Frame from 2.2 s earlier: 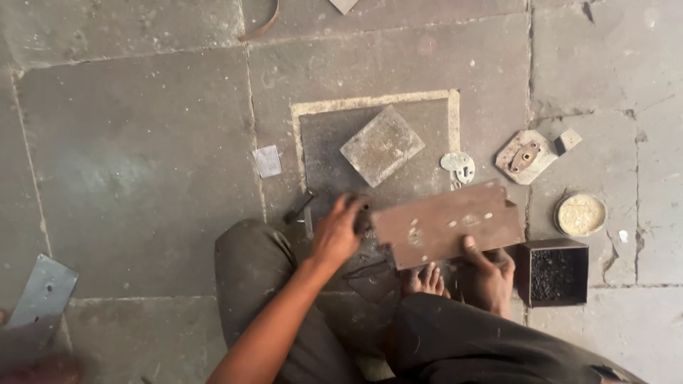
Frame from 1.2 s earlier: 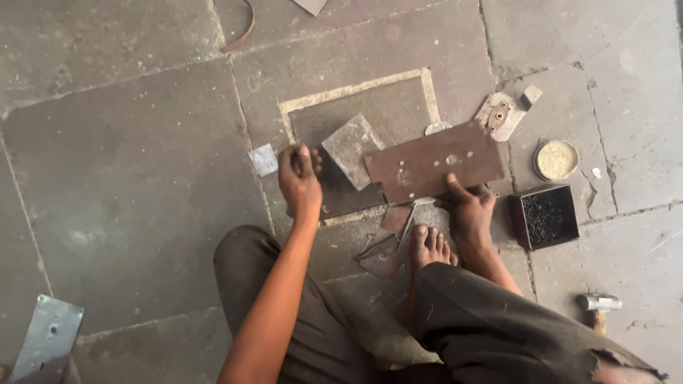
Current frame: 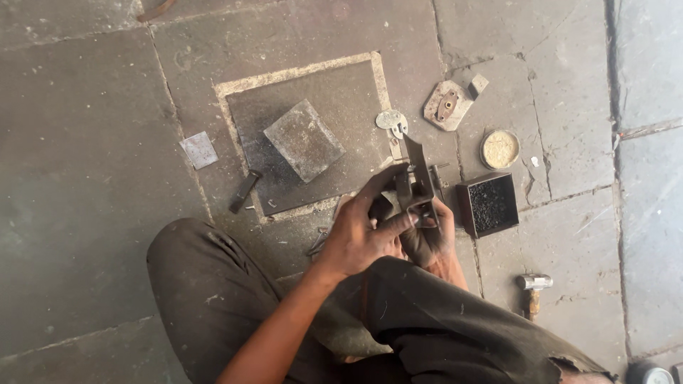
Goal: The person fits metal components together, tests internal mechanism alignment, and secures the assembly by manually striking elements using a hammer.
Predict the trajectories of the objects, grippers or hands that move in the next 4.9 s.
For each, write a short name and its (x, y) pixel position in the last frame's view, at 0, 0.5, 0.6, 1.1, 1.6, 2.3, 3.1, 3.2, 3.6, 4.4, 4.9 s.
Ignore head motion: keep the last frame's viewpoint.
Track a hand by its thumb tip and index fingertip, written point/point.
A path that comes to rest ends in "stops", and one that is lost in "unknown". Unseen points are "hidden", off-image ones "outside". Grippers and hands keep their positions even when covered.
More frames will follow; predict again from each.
rusty rectangular lock plate: (419, 179) (462, 134) (456, 133) (444, 128) (379, 107) (398, 78) (324, 132) (323, 134) (323, 134) (323, 160) (323, 160)
ball-peen hammer: hidden (415, 197) (415, 197) (415, 197) (415, 197) (415, 197) (415, 197) (415, 197) (415, 197) (415, 194) (438, 184)
small hollow metal cylinder: (380, 208) (295, 174) (298, 167) (316, 133) (314, 125) (310, 115) hidden hidden hidden hidden hidden
thin steel punch: (358, 214) (358, 214) (358, 214) (358, 214) (319, 205) (290, 178) (252, 142) (273, 137) (281, 135) (287, 140) (291, 148)
left hand: (411, 220)/(398, 175) (296, 182)/(297, 160) (293, 160)/(307, 139) (359, 193)/(352, 186) (323, 221)/(308, 199) (309, 127)/(301, 110) (248, 128)/(246, 114) (263, 122)/(265, 114) (268, 125)/(266, 121) (272, 146)/(271, 140) (277, 167)/(274, 155)
right hand: (424, 193)/(417, 192) (479, 161)/(472, 155) (475, 155)/(471, 154) (469, 146)/(468, 150) (406, 118)/(402, 118) (417, 95)/(411, 94) (339, 142)/(340, 150) (337, 142)/(337, 149) (336, 143)/(337, 151) (384, 208)/(402, 190) (416, 242)/(439, 204)

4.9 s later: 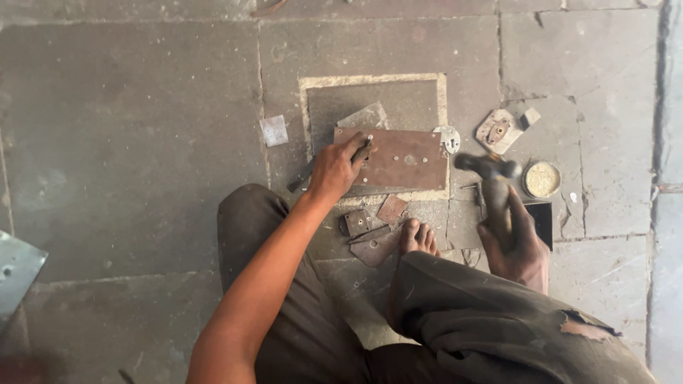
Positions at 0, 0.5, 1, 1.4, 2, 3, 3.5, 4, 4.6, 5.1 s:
rusty rectangular lock plate: (392, 159) (392, 159) (392, 159) (392, 159) (400, 148) (394, 141) (394, 141) (394, 141) (394, 141) (426, 173)
ball-peen hammer: (494, 194) (415, 149) (458, 144) (423, 207) (403, 216) (403, 216) (443, 189) (553, 114) (415, 158) (401, 223)
thin steel punch: (368, 142) (365, 143) (368, 142) (369, 141) (375, 136) (361, 125) (368, 130) (368, 134) (368, 132) (403, 173)
left hand: (371, 148)/(369, 139) (366, 154)/(369, 136) (367, 155)/(369, 136) (370, 153)/(368, 136) (380, 137)/(376, 129) (371, 132)/(364, 132) (371, 140)/(372, 126) (370, 142)/(369, 130) (368, 142)/(369, 129) (397, 182)/(408, 182)
right hand: (483, 230)/(511, 198) (449, 184)/(437, 155) (456, 175)/(456, 140) (433, 239)/(431, 203) (444, 162)/(434, 170) (418, 177)/(418, 185) (466, 226)/(477, 213) (506, 149)/(517, 138) (450, 189)/(461, 179) (474, 177)/(495, 148)

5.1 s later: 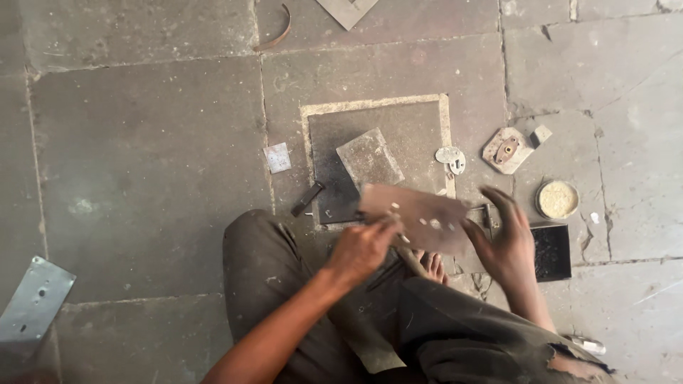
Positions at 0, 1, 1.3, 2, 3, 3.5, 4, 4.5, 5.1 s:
rusty rectangular lock plate: (414, 218) (433, 109) (393, 136) (394, 142) (394, 142) (394, 142) (394, 142) (391, 138) (370, 120)
ball-peen hammer: (409, 258) (409, 258) (409, 258) (423, 248) (453, 187) (475, 143) (434, 171) (445, 150) (403, 146)
thick steel punch: hidden hidden hidden (381, 241) (358, 140) (359, 148) (360, 152) hidden hidden
left hand: (384, 226)/(397, 226) (360, 182)/(353, 188) (347, 209)/(339, 208) (388, 257)/(385, 261) (368, 143)/(362, 139) (368, 150)/(363, 148) (372, 158)/(365, 150) (379, 180)/(348, 118) (360, 163)/(325, 109)
right hand: (464, 225)/(485, 194) (459, 131)/(457, 126) (406, 169)/(386, 157) (432, 269)/(440, 260) (547, 159)/(550, 130) (471, 182)/(487, 165) (453, 203)/(463, 188) (450, 188)/(466, 148) (384, 164)/(379, 128)

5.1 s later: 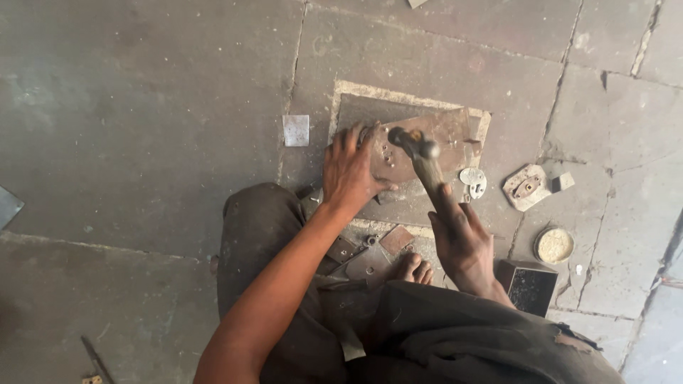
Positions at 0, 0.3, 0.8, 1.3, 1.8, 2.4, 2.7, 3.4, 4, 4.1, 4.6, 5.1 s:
rusty rectangular lock plate: (414, 147) (410, 151) (418, 147) (398, 137) (326, 67) (331, 91) (386, 130) (338, 98) (389, 150) (408, 175) (343, 136) (357, 126)
ball-peen hammer: (430, 174) (434, 178) (417, 180) (460, 186) (479, 217) (472, 213) (472, 207) (447, 191) (446, 205) (457, 215) (470, 244) (424, 194)
left hand: (391, 192)/(372, 124) (391, 191)/(370, 124) (395, 190)/(371, 126) (376, 152)/(348, 110) (349, 125)/(364, 91) (325, 108)/(318, 114) (369, 130)/(359, 128) (332, 120)/(334, 128) (360, 156)/(357, 147) (379, 176)/(371, 160) (354, 171)/(350, 161) (343, 148)/(339, 130)
right hand: (428, 214)/(440, 179) (430, 219)/(445, 188) (429, 222)/(436, 190) (452, 232)/(481, 202) (471, 261)/(498, 237) (467, 258)/(494, 231) (463, 253)/(490, 225) (443, 234)/(467, 203) (441, 246)/(469, 217) (446, 254)/(476, 229) (451, 288)/(487, 270) (420, 250)/(444, 216)

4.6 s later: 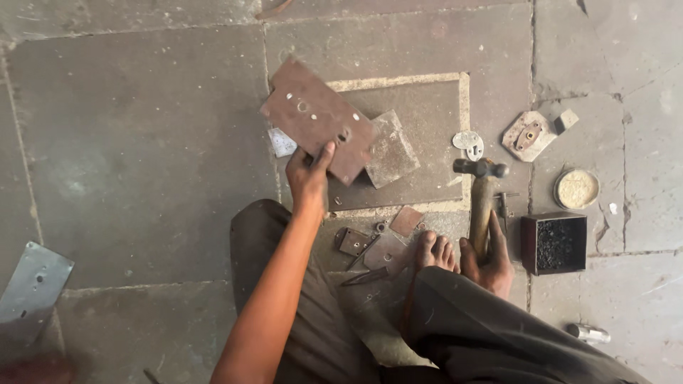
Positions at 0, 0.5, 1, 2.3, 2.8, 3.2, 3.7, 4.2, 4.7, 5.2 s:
rusty rectangular lock plate: (319, 119) (334, 109) (318, 104) (314, 102) (401, 158) (447, 203) (471, 195) (461, 177) (431, 134) (409, 133)
ball-peen hammer: (481, 197) (418, 158) (390, 139) (382, 146) (448, 230) (466, 198) stops
octagonal metal cover with bent tab: (529, 135) (529, 135) (529, 135) (529, 135) (529, 135) (529, 135) (529, 135) (529, 135) (536, 128) (479, 144)
left hand: (336, 148)/(332, 142) (324, 132)/(317, 117) (317, 127)/(309, 117) (313, 124)/(307, 115) (386, 187)/(383, 166) (430, 222)/(429, 203) (460, 217)/(455, 195) (450, 196)/(438, 177) (403, 178)/(417, 150) (353, 136)/(388, 117)
right hand: (462, 241)/(494, 213) (417, 208)/(432, 168) (390, 184)/(394, 144) (383, 187)/(382, 151) (454, 242)/(456, 222) (476, 242)/(475, 232) (467, 241)/(464, 217) (472, 209)/(479, 185) (570, 111)/(587, 117) (505, 106)/(500, 103)

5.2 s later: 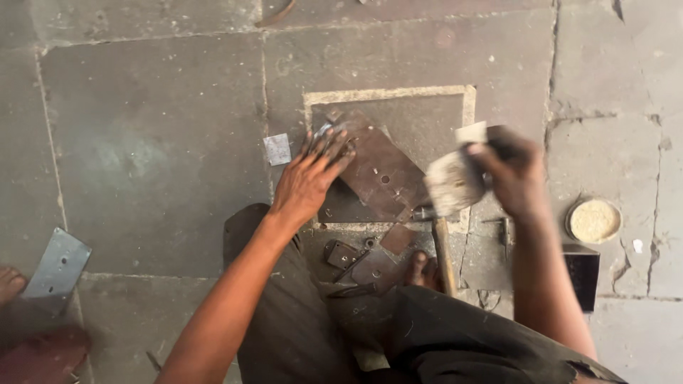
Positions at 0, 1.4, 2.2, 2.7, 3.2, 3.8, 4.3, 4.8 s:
rusty rectangular lock plate: (374, 167) (327, 144) (284, 177) (341, 205) (340, 204) (273, 158) (262, 159) (314, 183)
octagonal metal cover with bent tab: (456, 181) (350, 187) (311, 197) (349, 232) (346, 237) (300, 184) (292, 190) (333, 212)
small dark square lock part: (341, 255) (341, 255) (341, 255) (341, 255) (341, 255) (316, 257) (170, 190) (108, 177)
thin metal scriber: hidden hidden hidden (379, 248) (331, 235) hidden hidden (339, 197)
left hand: (314, 168)/(351, 150) (338, 183)/(339, 171) (292, 205)/(296, 187) (335, 232)/(337, 224) (333, 232)/(339, 225) (271, 186)/(280, 171) (260, 193)/(270, 180) (314, 215)/(320, 206)
right hand: (479, 147)/(476, 142) (373, 186)/(381, 168) (356, 272)/(347, 260) (372, 250)/(372, 240) (338, 240)/(333, 229) (308, 271)/(312, 249) (316, 214)/(315, 200) (347, 206)/(354, 197)

